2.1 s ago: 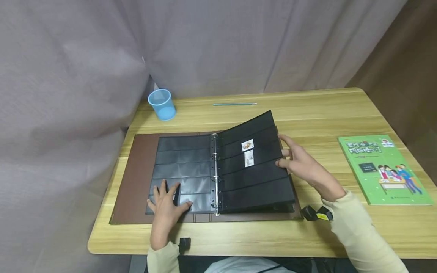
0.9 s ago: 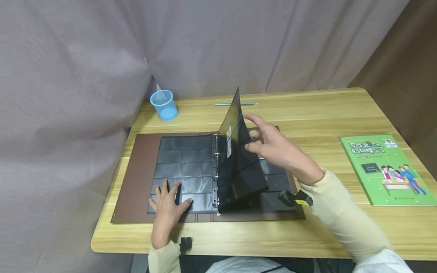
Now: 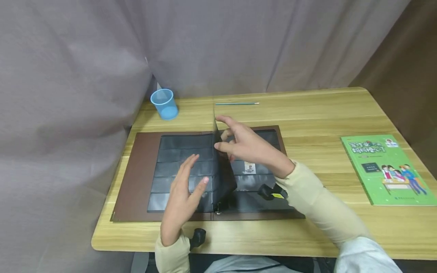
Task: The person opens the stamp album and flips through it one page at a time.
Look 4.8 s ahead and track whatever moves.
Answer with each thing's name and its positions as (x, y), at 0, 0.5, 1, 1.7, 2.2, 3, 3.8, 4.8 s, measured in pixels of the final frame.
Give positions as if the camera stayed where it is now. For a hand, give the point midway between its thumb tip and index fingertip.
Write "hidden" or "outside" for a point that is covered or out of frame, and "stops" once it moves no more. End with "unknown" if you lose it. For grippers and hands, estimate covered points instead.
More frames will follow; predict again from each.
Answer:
black album page with two white stamps: (221, 161) (212, 161) (209, 158) (196, 161) (186, 163) (182, 168) (182, 172) (185, 172)
left hand: (211, 165) (220, 173) (214, 173) (194, 175) (175, 176) (160, 181) (156, 188) (186, 188)
right hand: (222, 131) (216, 132) (245, 134) (275, 138) (277, 141) (275, 147) stops

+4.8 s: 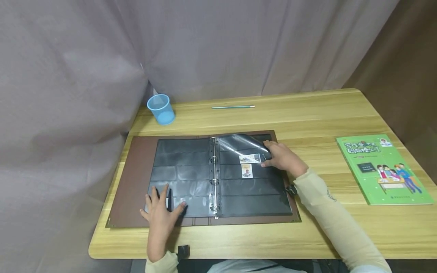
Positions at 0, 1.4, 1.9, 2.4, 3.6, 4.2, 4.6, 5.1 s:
black album page with wide stamp and portrait stamp: (251, 174) (250, 169) (251, 170) (251, 166) (235, 157) (223, 158) (209, 159) (199, 160)
left hand: (184, 192) (191, 198) (191, 197) unknown
right hand: (270, 152) (280, 142) (285, 151) (282, 148) (252, 128) (226, 127) (208, 129) (194, 130)

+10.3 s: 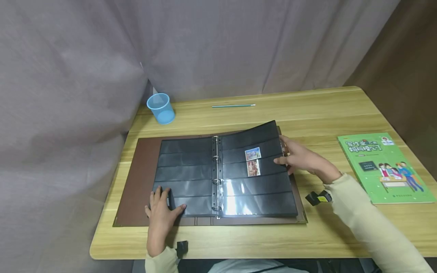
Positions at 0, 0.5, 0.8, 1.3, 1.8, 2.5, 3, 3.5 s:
black album page with blue and red-brown stamps: (255, 170) (254, 167) (253, 164) (249, 163) (245, 160) (240, 156) (231, 155) (220, 160)
right hand: (284, 147) (285, 147) (282, 142) (275, 138) (267, 134) (257, 125) (243, 125) (221, 124)

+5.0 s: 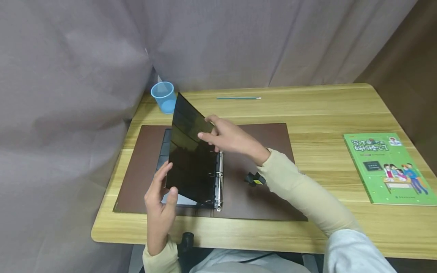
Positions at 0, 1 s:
black album page with blue and red-brown stamps: (192, 154) (185, 164)
left hand: (182, 174) (159, 181)
right hand: (209, 127) (259, 147)

